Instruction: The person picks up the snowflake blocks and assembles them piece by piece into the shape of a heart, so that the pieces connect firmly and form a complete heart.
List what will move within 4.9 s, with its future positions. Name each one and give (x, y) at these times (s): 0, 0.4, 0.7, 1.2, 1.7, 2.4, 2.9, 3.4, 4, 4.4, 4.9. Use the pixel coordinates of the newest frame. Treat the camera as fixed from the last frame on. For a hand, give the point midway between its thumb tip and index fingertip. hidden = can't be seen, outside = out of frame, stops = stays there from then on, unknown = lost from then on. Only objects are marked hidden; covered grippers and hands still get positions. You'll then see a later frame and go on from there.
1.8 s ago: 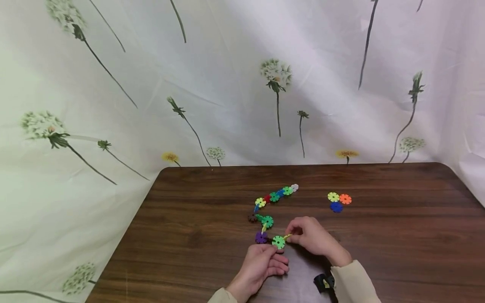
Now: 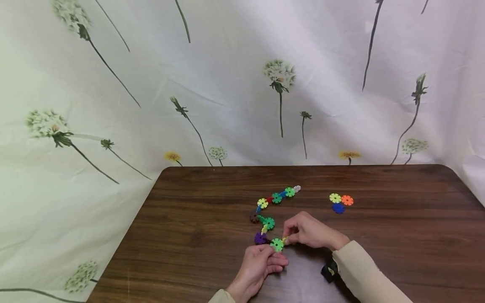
brown snowflake block: hidden hidden hidden hidden (335, 238) (336, 236) (328, 222) (299, 228) (291, 236) (290, 239) (288, 240)
right hand: (274, 242) (273, 243) (272, 242) (279, 229) (324, 233) (327, 234) (318, 218) (291, 224) (281, 231) (279, 233) (277, 234)

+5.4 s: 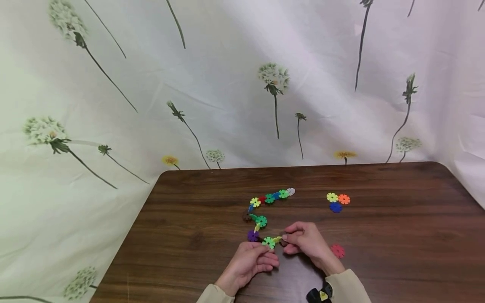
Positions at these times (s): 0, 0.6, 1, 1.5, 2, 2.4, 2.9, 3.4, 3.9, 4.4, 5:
red snowflake block: (337, 251) (337, 251) (337, 251) (337, 250) (337, 250) (334, 241) (304, 233) (296, 233) stops
right hand: (273, 234) (312, 223) (329, 239) (327, 251) (327, 252) (324, 239) (297, 231) (288, 232) (285, 234) stops

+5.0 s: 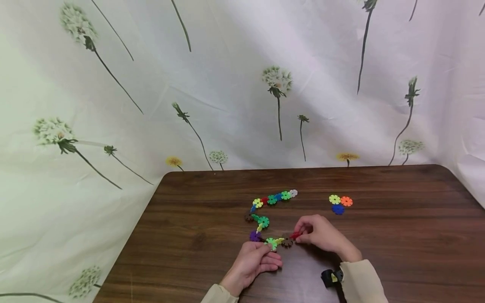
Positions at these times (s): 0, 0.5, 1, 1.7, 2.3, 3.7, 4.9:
blue snowflake block: (338, 209) (338, 209) (338, 209) (339, 209) (339, 212) (325, 218) (305, 232)
right hand: (286, 236) (327, 209) (329, 209) (330, 210) (331, 213) (315, 215) (296, 228)

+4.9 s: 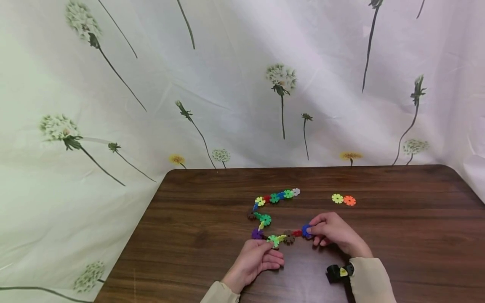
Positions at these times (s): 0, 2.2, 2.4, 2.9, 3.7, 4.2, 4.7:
yellow snowflake block: (282, 237) (283, 238) (282, 238) (282, 239) (282, 239) (280, 239) (270, 234)
brown snowflake block: (289, 238) (289, 240) (290, 240) (289, 240) (290, 240) (287, 241) (278, 237)
red snowflake block: (297, 233) (297, 234) (298, 235) (297, 235) (297, 235) (294, 236) (286, 233)
blue snowflake block: (308, 231) (306, 234) (306, 233) (306, 233) (305, 233) (304, 234) (295, 234)
yellow snowflake block: (337, 199) (337, 199) (337, 199) (337, 198) (338, 200) (336, 205) (319, 225)
left hand: (267, 245) (267, 245) (267, 245) (267, 245) (267, 245) (263, 245) (255, 239)
right hand: (298, 227) (329, 204) (330, 199) (329, 197) (329, 200) (327, 205) (311, 224)

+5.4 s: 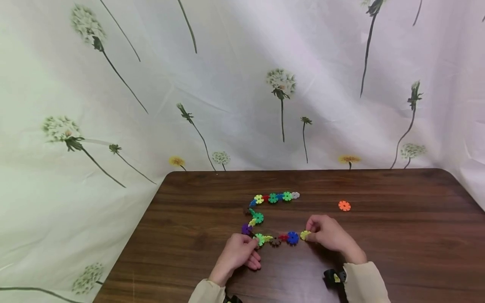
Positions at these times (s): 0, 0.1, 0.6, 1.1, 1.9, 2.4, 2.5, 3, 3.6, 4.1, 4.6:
orange snowflake block: (344, 205) (344, 205) (344, 205) (344, 205) (344, 205) (344, 205) (344, 205) (344, 205) (344, 205) (343, 213) (334, 220)
left hand: (250, 245) (250, 245) (249, 244) (255, 239) (271, 240) (271, 239) (271, 239) stops
right hand: (297, 235) (296, 235) (295, 236) (296, 236) (293, 237) (292, 237) (292, 237) (313, 221) (336, 207) (335, 214) (327, 222)

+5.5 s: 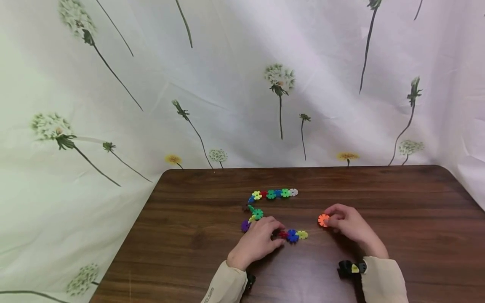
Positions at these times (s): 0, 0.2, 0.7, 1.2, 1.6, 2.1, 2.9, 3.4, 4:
orange snowflake block: (324, 221) (320, 222) (316, 227) (313, 233) (311, 233) (311, 233) (308, 234) stops
right hand: (315, 219) (311, 221) (306, 224) (306, 229) (303, 229) (303, 231) (300, 232) stops

